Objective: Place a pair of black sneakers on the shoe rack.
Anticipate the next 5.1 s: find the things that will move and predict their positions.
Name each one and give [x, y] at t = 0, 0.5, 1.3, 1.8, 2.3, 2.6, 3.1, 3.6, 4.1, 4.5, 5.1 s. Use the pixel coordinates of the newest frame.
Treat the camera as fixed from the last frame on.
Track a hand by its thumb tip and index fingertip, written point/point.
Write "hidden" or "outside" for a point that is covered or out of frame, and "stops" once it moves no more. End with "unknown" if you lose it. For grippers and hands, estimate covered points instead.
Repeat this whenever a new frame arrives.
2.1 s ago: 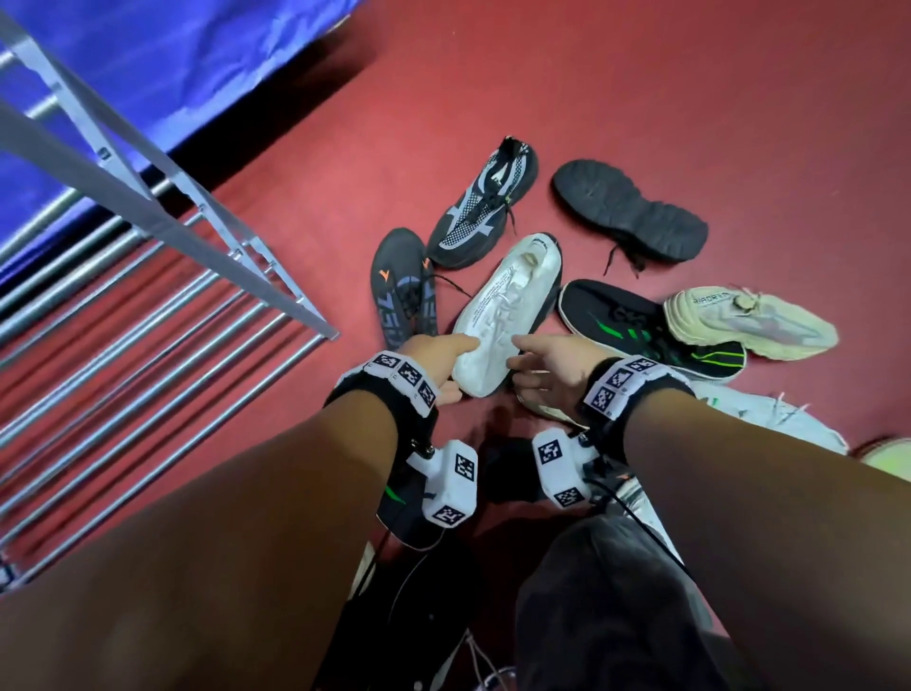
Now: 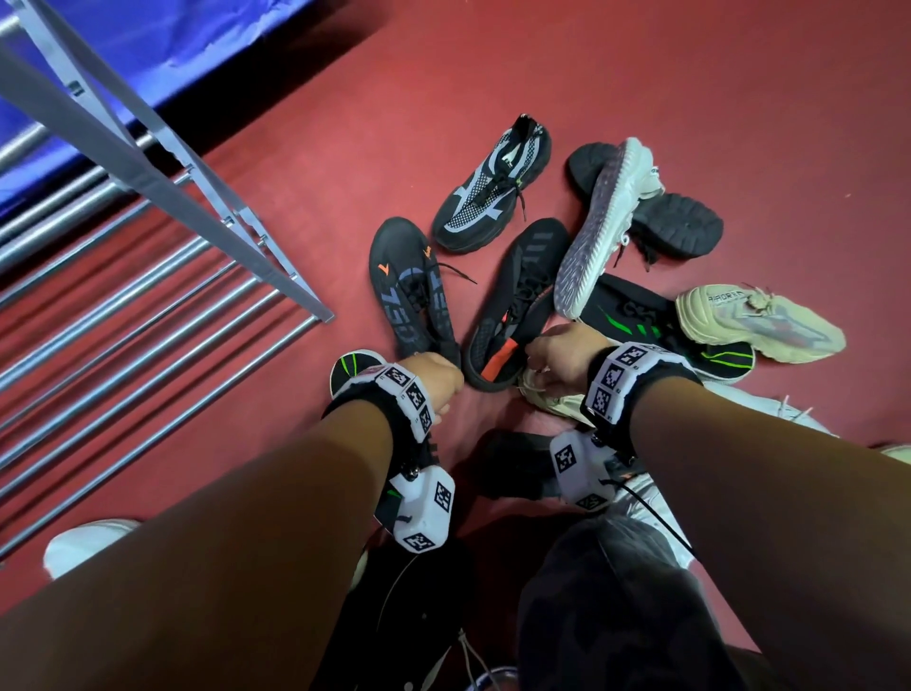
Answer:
black sneaker with orange marks: [413, 292] [413, 292] [413, 292] [413, 292] [428, 306] [426, 309] [433, 296] hidden hidden hidden hidden
black sneaker with orange marks: [524, 464] [552, 465] [494, 362] [490, 317] [524, 290] [521, 291] [523, 289] [543, 206] hidden hidden hidden
right hand: [526, 357]/[530, 357] [576, 364]/[577, 359] [533, 322]/[537, 353] [525, 338]/[526, 331] [549, 359]/[543, 346] [541, 360]/[540, 347] [543, 358]/[542, 344] [566, 244]/[563, 232] unknown

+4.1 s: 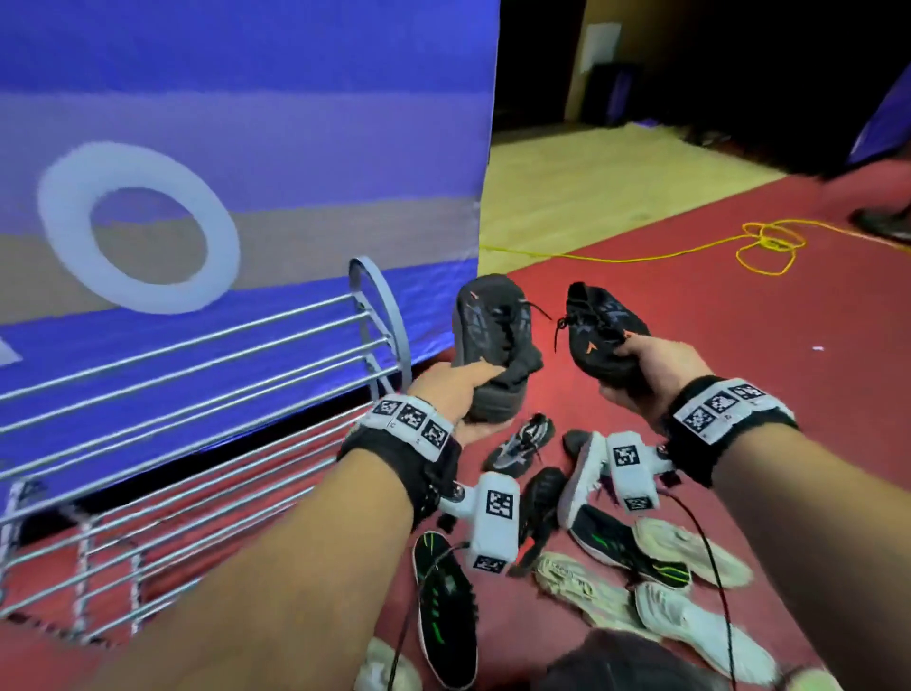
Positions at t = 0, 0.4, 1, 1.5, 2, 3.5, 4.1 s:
black sneaker with orange marks: [494, 342] [178, 230] outside outside outside outside outside
black sneaker with orange marks: [605, 336] [407, 144] outside outside outside outside outside
left hand: [503, 372]/[501, 370] [216, 296]/[232, 282] outside outside outside outside outside
right hand: [614, 355]/[611, 345] [469, 241]/[461, 226] [71, 433]/[74, 432] [103, 480]/[104, 460] [95, 494]/[97, 474] [78, 502]/[89, 456] [82, 495]/[111, 454]

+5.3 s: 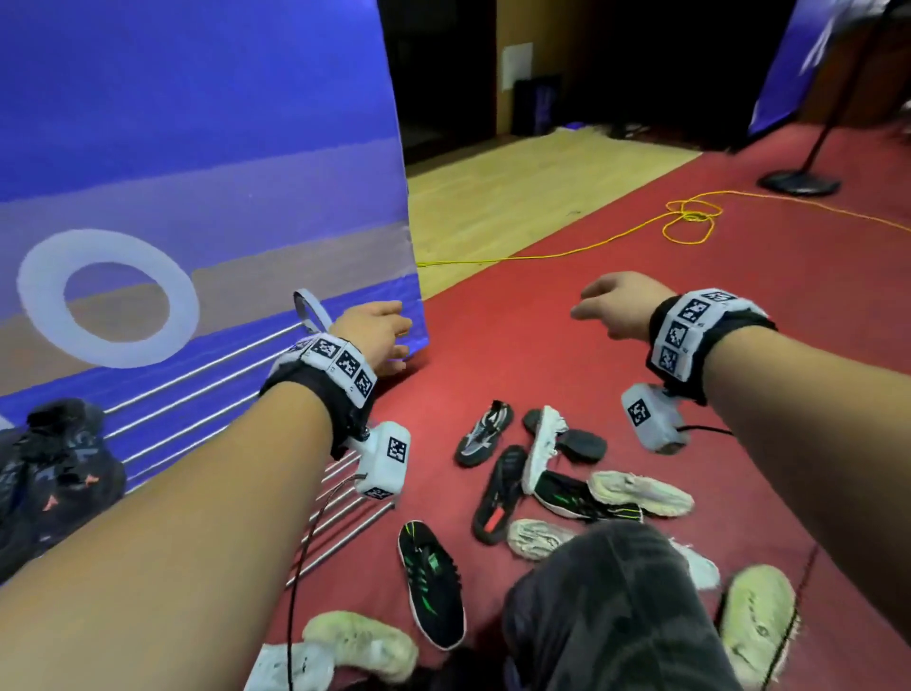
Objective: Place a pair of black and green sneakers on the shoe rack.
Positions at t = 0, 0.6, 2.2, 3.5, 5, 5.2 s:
black and green sneaker: [431, 583] [431, 583] [442, 586] [449, 515] [420, 364] [374, 332]
black and green sneaker: [584, 499] [584, 499] [561, 519] [509, 468] [494, 342] [457, 294]
left hand: [402, 327]/[404, 306] [496, 374]/[495, 361] [438, 533]/[431, 523] [461, 539]/[440, 514] [417, 383]/[415, 383] [372, 355]/[367, 352]
right hand: [566, 312]/[578, 305] [612, 377]/[618, 376] [551, 509]/[549, 495] [527, 511]/[530, 485] [504, 332]/[512, 348] [476, 286]/[475, 303]

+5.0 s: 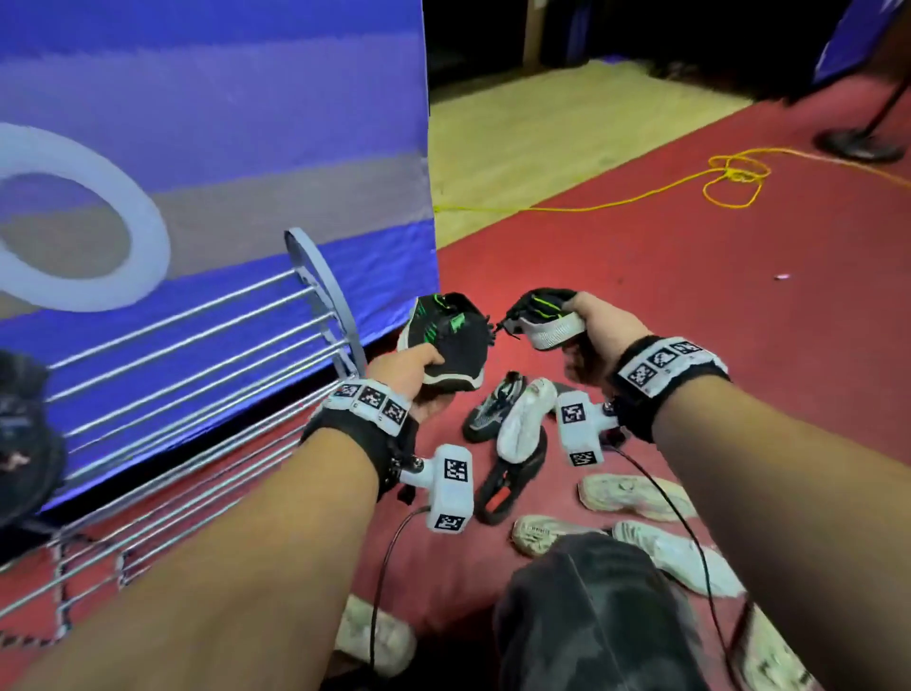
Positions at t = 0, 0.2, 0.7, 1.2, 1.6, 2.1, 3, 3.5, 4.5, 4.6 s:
black and green sneaker: [446, 339] [399, 297] [84, 283] [145, 359] [155, 347] [153, 357] [160, 362] stops
black and green sneaker: [544, 318] [513, 253] [252, 216] [230, 304] [231, 293] [207, 296] [232, 338] [236, 334] [217, 339] [219, 339]
left hand: [441, 363]/[438, 362] [389, 328]/[383, 324] [126, 326]/[129, 324] [173, 414]/[184, 383] [183, 397]/[193, 376] [184, 399]/[202, 385] [191, 415]/[202, 403] [211, 413]/[199, 422] [218, 406]/[166, 398] [218, 404]/[165, 397]
right hand: [558, 306]/[566, 328] [539, 243]/[533, 267] [318, 224]/[315, 235] [280, 338]/[278, 338] [273, 321]/[271, 326] [260, 334]/[260, 339] [284, 362]/[268, 357] [288, 344]/[298, 345] [270, 365]/[265, 356] [269, 365]/[269, 354]

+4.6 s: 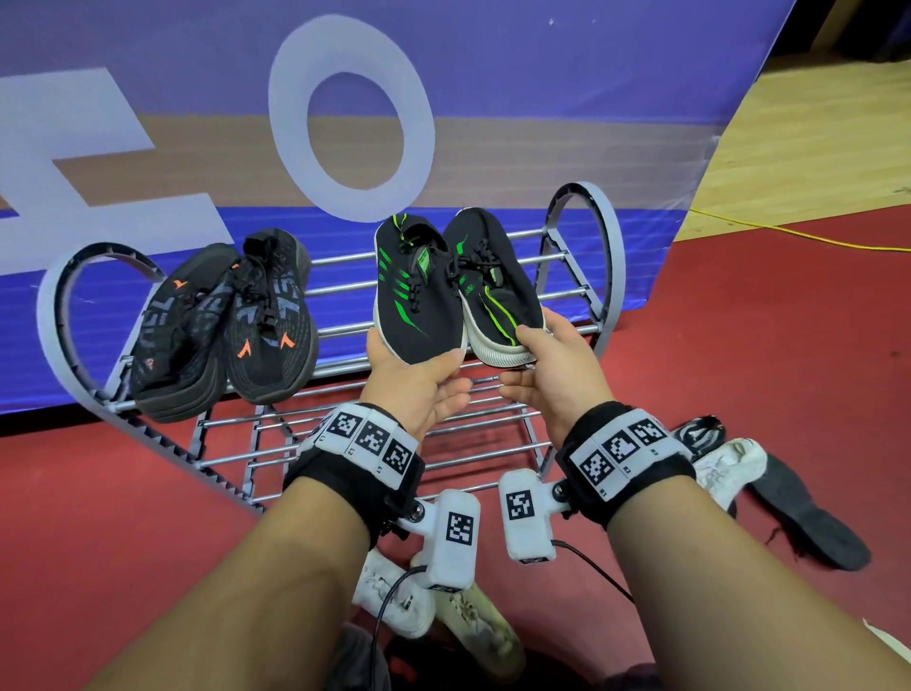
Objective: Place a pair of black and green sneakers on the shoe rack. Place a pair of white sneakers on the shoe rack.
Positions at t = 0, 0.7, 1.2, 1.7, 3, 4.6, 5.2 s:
black and green sneaker: [494, 286] [514, 270] [514, 270] hidden hidden hidden hidden
white sneaker with gray lettering: [727, 470] [727, 470] [727, 470] [727, 470] [727, 470] [750, 508] [782, 544]
left hand: [460, 354]/[408, 327] [439, 328]/[379, 304] [896, 244]/[845, 264] unknown
right hand: [518, 329]/[514, 315] [553, 328]/[550, 329] [854, 341]/[822, 346] outside [750, 508]/[745, 529] [721, 541]/[723, 544] outside

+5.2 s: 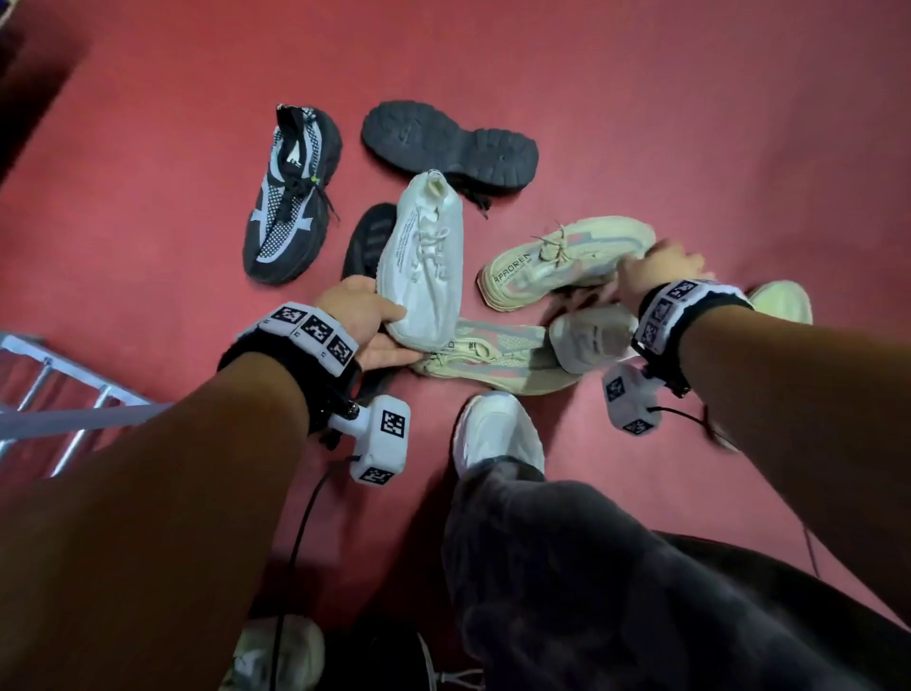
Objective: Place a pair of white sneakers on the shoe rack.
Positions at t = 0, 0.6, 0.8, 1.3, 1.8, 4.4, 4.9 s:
white sneaker with gray lettering: [423, 261] [436, 256] [414, 264] [381, 284] [344, 280] [273, 451] [275, 446]
white knit sneaker with green heel mark: [598, 335] [581, 279] [583, 278] [559, 270] [508, 260] stops
white sneaker with gray lettering: outside outside outside outside outside hidden [201, 532]
left hand: [404, 317]/[405, 300] [412, 306]/[410, 293] [379, 315]/[379, 287] [301, 325]/[305, 293] [288, 317]/[294, 297] unknown
right hand: [630, 253]/[648, 263] [557, 287]/[572, 295] [540, 285]/[543, 284] [543, 277]/[542, 278] [418, 275]/[416, 275] [343, 470]/[341, 463] [338, 469]/[326, 480]

